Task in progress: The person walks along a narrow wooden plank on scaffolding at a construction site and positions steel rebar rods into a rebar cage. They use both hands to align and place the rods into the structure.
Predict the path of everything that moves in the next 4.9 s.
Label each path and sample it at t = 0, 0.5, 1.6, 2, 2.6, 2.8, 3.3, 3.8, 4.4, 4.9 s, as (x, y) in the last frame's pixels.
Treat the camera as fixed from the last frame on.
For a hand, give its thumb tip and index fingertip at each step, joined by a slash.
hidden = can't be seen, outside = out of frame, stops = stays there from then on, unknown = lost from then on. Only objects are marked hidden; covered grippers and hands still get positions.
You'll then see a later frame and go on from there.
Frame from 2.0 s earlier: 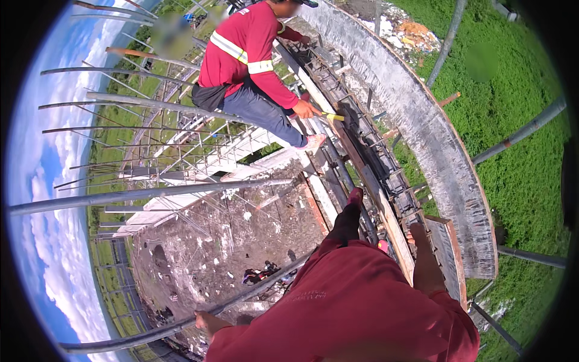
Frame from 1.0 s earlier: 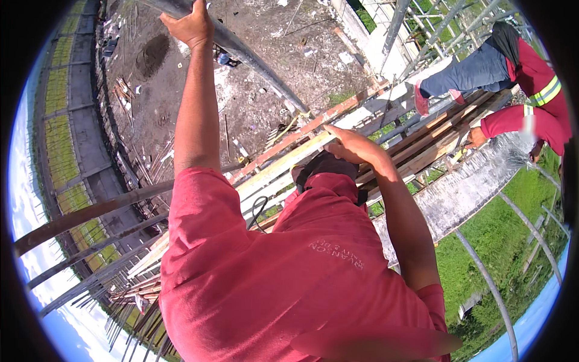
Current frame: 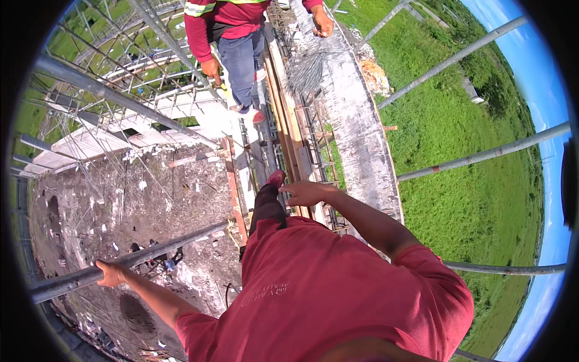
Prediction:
bundle of grey tie wires: (306, 71) (306, 71) (340, 71) (335, 71) (329, 78) (309, 76) (301, 87) (315, 79) (310, 86) (312, 80)
thin tie wire strands: hidden hidden hidden hidden hidden hidden hidden hidden (351, 96) (372, 146)
left hand: (95, 258)/(99, 274) (93, 260)/(98, 276) (324, 94)/(327, 73) (329, 93)/(334, 81) (326, 91)/(327, 80) (322, 92)/(322, 83) (312, 93)/(311, 84) (306, 93)/(306, 76) (290, 95)/(294, 86) (301, 95)/(303, 75)
right hand: (287, 202)/(281, 187) (342, 105)/(341, 100) (343, 84)/(347, 74) (342, 95)/(346, 86) (346, 96)/(349, 85) (337, 95)/(339, 85) (327, 92)/(332, 91) (321, 91)/(322, 84) (362, 103)/(359, 97) (385, 151)/(381, 146)

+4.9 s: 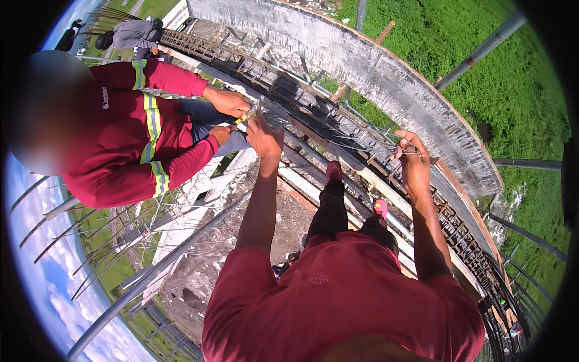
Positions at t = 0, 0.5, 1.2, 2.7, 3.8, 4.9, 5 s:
bundle of grey tie wires: (270, 113) (268, 103) (270, 101) (274, 90) stops
thin tie wire strands: (385, 147) (287, 103) (372, 136) (299, 137) (329, 176) (278, 130) (276, 130)
left hand: (278, 128)/(259, 113) (278, 114)/(271, 101) (262, 110)/(259, 108) (245, 134)/(252, 134) (328, 176)/(331, 175) (255, 128)/(259, 131) (254, 129)/(258, 132)
right hand: (403, 142)/(396, 135) (288, 117)/(264, 95) (377, 144)/(373, 130) (342, 154)/(340, 141) (333, 186)/(333, 158) (293, 124)/(293, 123) (292, 124)/(293, 123)

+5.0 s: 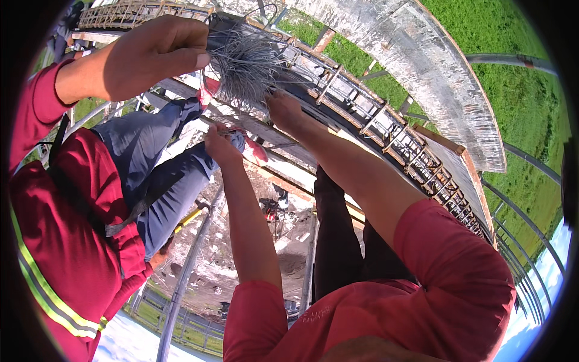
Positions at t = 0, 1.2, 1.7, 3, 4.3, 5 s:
thin tie wire strands: (244, 119) (251, 170) (326, 191) (406, 196) (383, 302) (423, 274)
left hand: (208, 126)/(214, 127) (186, 172)/(197, 179) (325, 170)/(320, 180) (397, 207)/(394, 198) (440, 186)/(427, 183) (365, 186)/(360, 201)
right hand: (270, 104)/(269, 101) (312, 172)/(312, 171) (459, 261)/(455, 262) (412, 206)/(408, 200) (385, 301)/(379, 303) (426, 275)/(422, 273)

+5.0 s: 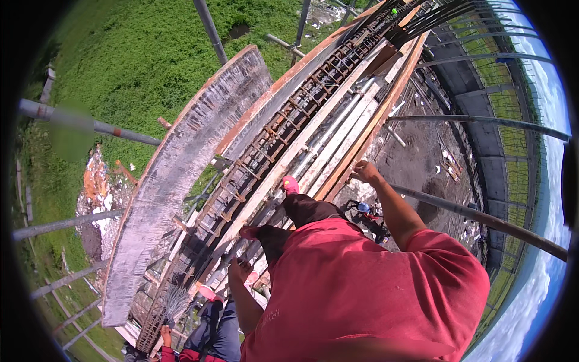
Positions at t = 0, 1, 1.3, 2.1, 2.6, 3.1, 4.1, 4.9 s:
thin tie wire strands: (353, 169) (286, 166) (260, 167) (188, 220) (184, 238) (194, 243) (189, 296) hidden
left hand: (233, 256)/(240, 261) (261, 287)/(269, 288) (284, 309)/(291, 308) outside outside outside outside outside
right hand: (352, 168)/(355, 167) (283, 165)/(283, 163) (258, 173)/(259, 170) (187, 225)/(186, 223) (186, 244)/(187, 235) (198, 247)/(196, 242) (193, 298)/(191, 295) (212, 308)/(212, 307)

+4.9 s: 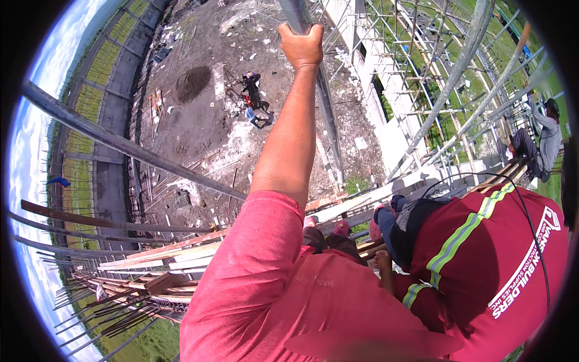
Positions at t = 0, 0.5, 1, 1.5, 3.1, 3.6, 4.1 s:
left hand: (315, 26)/(296, 28) (320, 25)/(300, 28) (321, 28)/(300, 28) (320, 27)/(299, 28) (304, 21)/(287, 26) (306, 16)/(286, 19) (310, 18)/(283, 21)
right hand: (375, 252)/(376, 251) (377, 248)/(378, 248) (379, 235)/(379, 234) (382, 243)/(380, 243) (381, 253)/(376, 257) (444, 307)/(444, 308) unknown

